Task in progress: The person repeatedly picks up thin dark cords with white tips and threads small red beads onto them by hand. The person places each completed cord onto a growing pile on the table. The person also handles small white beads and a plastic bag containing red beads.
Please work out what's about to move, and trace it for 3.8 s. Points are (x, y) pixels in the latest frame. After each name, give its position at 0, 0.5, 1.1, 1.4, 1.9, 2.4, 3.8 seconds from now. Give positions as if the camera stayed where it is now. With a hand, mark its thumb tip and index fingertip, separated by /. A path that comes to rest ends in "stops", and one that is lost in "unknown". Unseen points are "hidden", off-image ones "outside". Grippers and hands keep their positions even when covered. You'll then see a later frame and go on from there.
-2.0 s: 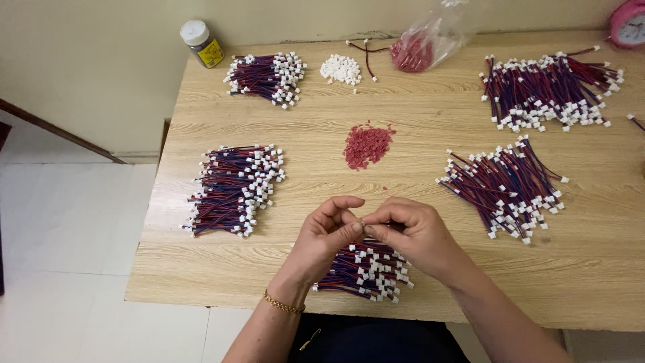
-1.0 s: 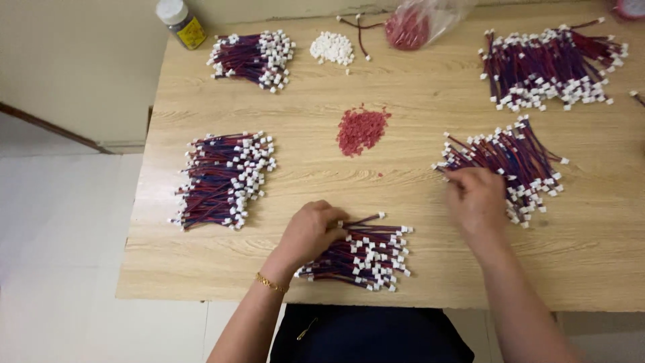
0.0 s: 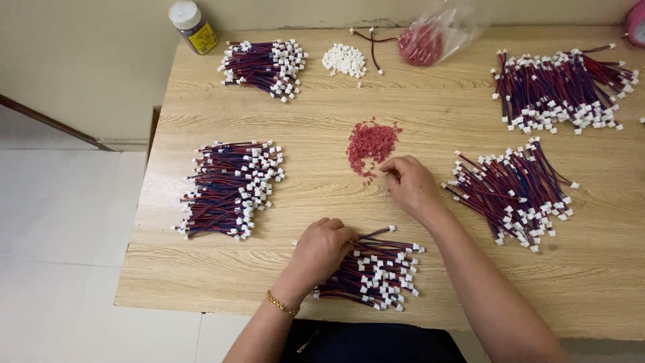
dark cord with white tips: (385, 243) (385, 243) (387, 248) (385, 235) (386, 212) (402, 212) (399, 225)
left hand: (352, 246)/(354, 239) (352, 249)/(355, 242) (349, 237)/(355, 231) (344, 231)/(349, 224) (348, 216)/(349, 207) (355, 210)/(357, 201) (365, 224)/(358, 196)
right hand: (390, 178)/(383, 172) (363, 187)/(364, 182) (362, 186)/(366, 184) (362, 186)/(371, 188) (403, 215)/(391, 207) (379, 224)/(374, 219) (376, 234)/(372, 226)

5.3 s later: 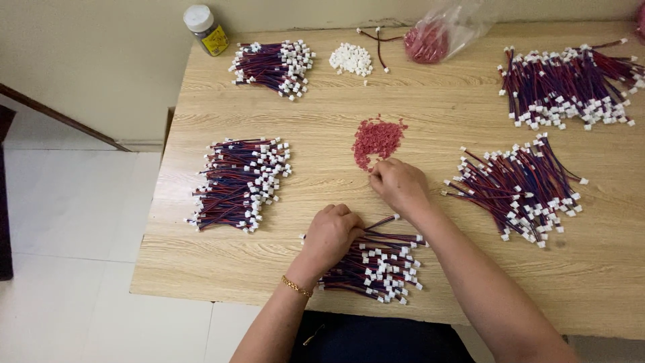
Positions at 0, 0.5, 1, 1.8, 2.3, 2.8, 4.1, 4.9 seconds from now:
dark cord with white tips: (372, 227) (370, 228) (388, 216) (395, 222) (396, 225) (404, 221) hidden hidden
dark cord with white tips: hidden hidden hidden hidden hidden hidden (374, 238) (414, 208)
left hand: (362, 231)/(360, 227) (355, 229)/(354, 226) (358, 218)/(357, 208) (361, 218)/(357, 210) (360, 218)/(357, 208) (375, 217)/(374, 206) (366, 233)/(367, 230) (363, 206)/(365, 195)
right hand: (372, 178)/(377, 177) (410, 202)/(409, 190) (386, 222)/(383, 210) (369, 222)/(366, 214) (368, 224)/(365, 218) (380, 222)/(375, 214) (373, 178)/(379, 178) (381, 220)/(373, 213)

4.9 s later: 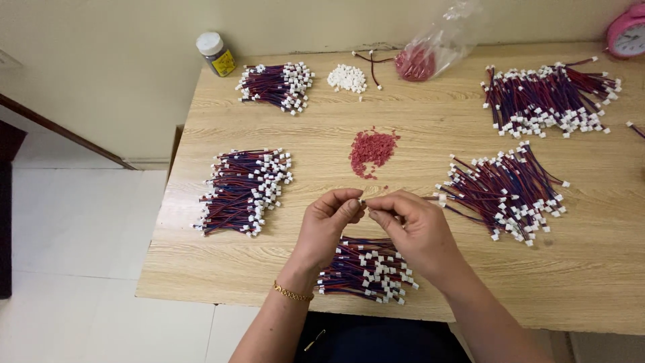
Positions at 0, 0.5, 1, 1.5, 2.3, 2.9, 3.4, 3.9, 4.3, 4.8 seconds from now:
dark cord with white tips: (402, 200) (391, 207) (391, 212) (392, 213) hidden hidden hidden hidden hidden hidden
dark cord with white tips: hidden hidden hidden hidden (367, 235) (371, 224) (370, 223) (383, 205) (389, 207) (391, 211)
left hand: (357, 202)/(359, 192) (363, 206)/(359, 189) (362, 207)/(359, 189) (363, 213)/(359, 191) (340, 239)/(343, 231) (347, 220)/(353, 209) (349, 211)/(351, 206) (352, 200)/(353, 191) (358, 203)/(355, 188) (362, 205)/(359, 189)
right hand: (372, 209)/(364, 202) (372, 206)/(368, 203) (363, 210)/(361, 203) (373, 217)/(366, 210) (420, 194)/(419, 187) (377, 177)/(378, 176) (379, 189)/(375, 177) (368, 208)/(365, 198) stops

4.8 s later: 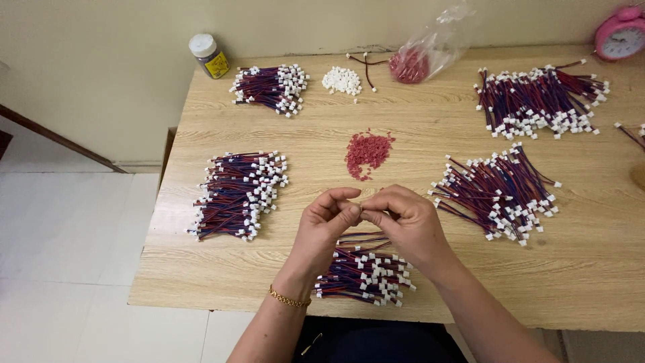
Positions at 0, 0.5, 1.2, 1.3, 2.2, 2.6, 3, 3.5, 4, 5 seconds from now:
dark cord with white tips: (388, 214) (389, 214) (450, 218) (457, 218) stops
dark cord with white tips: (363, 234) (363, 234) (362, 233) (363, 234) (364, 214) (376, 195) (385, 194) (378, 201) (380, 208) (385, 211)
left hand: (358, 208)/(356, 192) (362, 214)/(359, 195) (336, 237)/(336, 231) (338, 236)/(337, 232) (335, 215)/(336, 209) (347, 204)/(345, 195) (344, 198)/(346, 189) (349, 202)/(346, 189) (355, 208)/(353, 195) (359, 208)/(358, 196)
right hand: (361, 210)/(359, 203) (369, 221)/(363, 210) (407, 198)/(407, 191) (383, 195)/(383, 189) (373, 180)/(377, 176) (375, 208)/(372, 202) (363, 207)/(359, 201) (360, 201)/(361, 196) (356, 207)/(355, 201) (363, 210)/(359, 204)

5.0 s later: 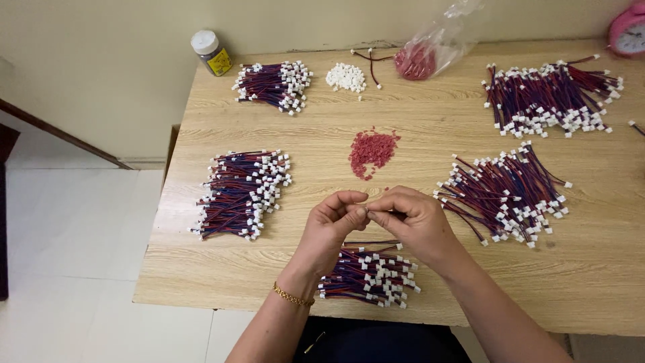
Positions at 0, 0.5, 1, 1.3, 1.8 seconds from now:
dark cord with white tips: (370, 242) (370, 242) (371, 240) (370, 240) (369, 229)
left hand: (365, 210)/(364, 197) (370, 214)/(371, 198) (346, 247)/(342, 237) (341, 240)/(340, 234) (344, 227)/(341, 221)
right hand: (369, 212)/(365, 206) (377, 218)/(373, 210) (432, 206)/(430, 198) (371, 185)/(369, 179) (378, 188)/(377, 185)

